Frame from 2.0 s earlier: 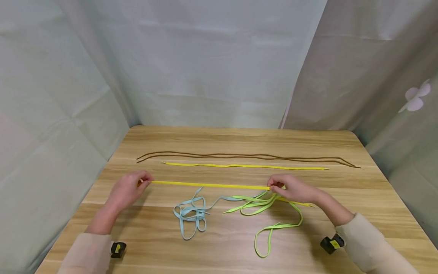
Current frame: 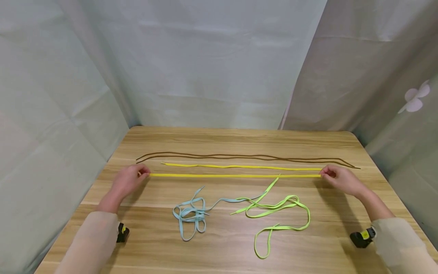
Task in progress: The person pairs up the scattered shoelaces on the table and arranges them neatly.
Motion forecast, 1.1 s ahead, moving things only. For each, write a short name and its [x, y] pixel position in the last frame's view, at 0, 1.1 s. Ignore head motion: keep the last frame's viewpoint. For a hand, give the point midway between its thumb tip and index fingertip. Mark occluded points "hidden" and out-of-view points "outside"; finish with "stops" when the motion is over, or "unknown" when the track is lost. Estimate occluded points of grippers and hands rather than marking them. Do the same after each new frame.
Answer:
left hand: [140, 174] [152, 166]

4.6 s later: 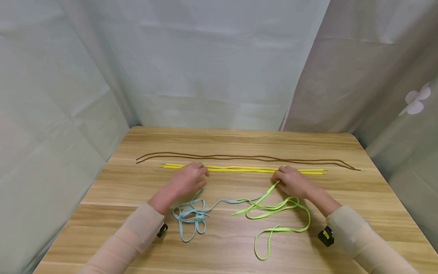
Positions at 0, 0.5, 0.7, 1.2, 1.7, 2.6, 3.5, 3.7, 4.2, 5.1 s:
neon green shoelace: [260, 213] [260, 213] [260, 213] [260, 213] [261, 213] [263, 205] [254, 194] [253, 194] [254, 186] [255, 181]
left hand: [199, 179] [214, 183] [221, 184] [239, 187] [255, 194] [251, 197] [233, 203] [229, 204] [217, 196] [192, 190]
right hand: [269, 184] [271, 184] [271, 181] [272, 175] [268, 172] [274, 171] [300, 173] [303, 174] [315, 175] [331, 176]

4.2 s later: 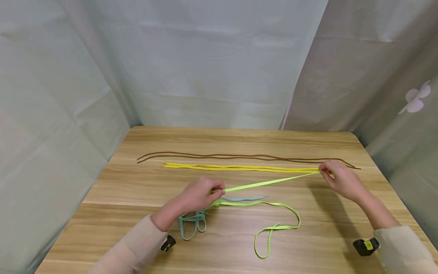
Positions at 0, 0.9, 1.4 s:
left hand: [217, 195] [192, 189] [180, 193]
right hand: [314, 174] [330, 174] [339, 174]

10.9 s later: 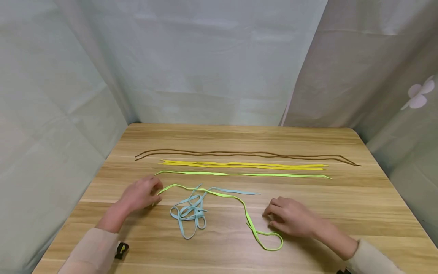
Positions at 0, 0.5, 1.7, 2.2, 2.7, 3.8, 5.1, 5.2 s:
neon green shoelace: [244, 206] [244, 206] [236, 193] [236, 181] [237, 179] [241, 176] stops
left hand: [153, 194] [150, 196] [138, 185] [135, 183] [134, 182] [145, 175] [149, 174] [149, 174]
right hand: [260, 221] [262, 233] [297, 186] [308, 182] [316, 179] [325, 177] [322, 179] [321, 179]

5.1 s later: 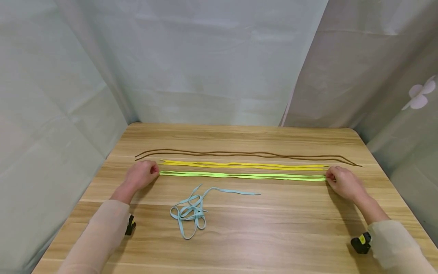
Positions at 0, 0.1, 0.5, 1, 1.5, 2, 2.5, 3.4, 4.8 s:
light blue shoelace: [195, 209] [195, 209] [195, 209] [195, 209] [195, 209] [195, 209] [195, 209] [202, 202] [209, 193]
left hand: [149, 174] [149, 174] [149, 175] [150, 173] [160, 176] [176, 183] [187, 190] [202, 196] [186, 202]
right hand: [322, 179] [322, 179] [321, 180] [307, 177] [276, 183] [251, 192] [242, 195] [239, 184] [288, 172]

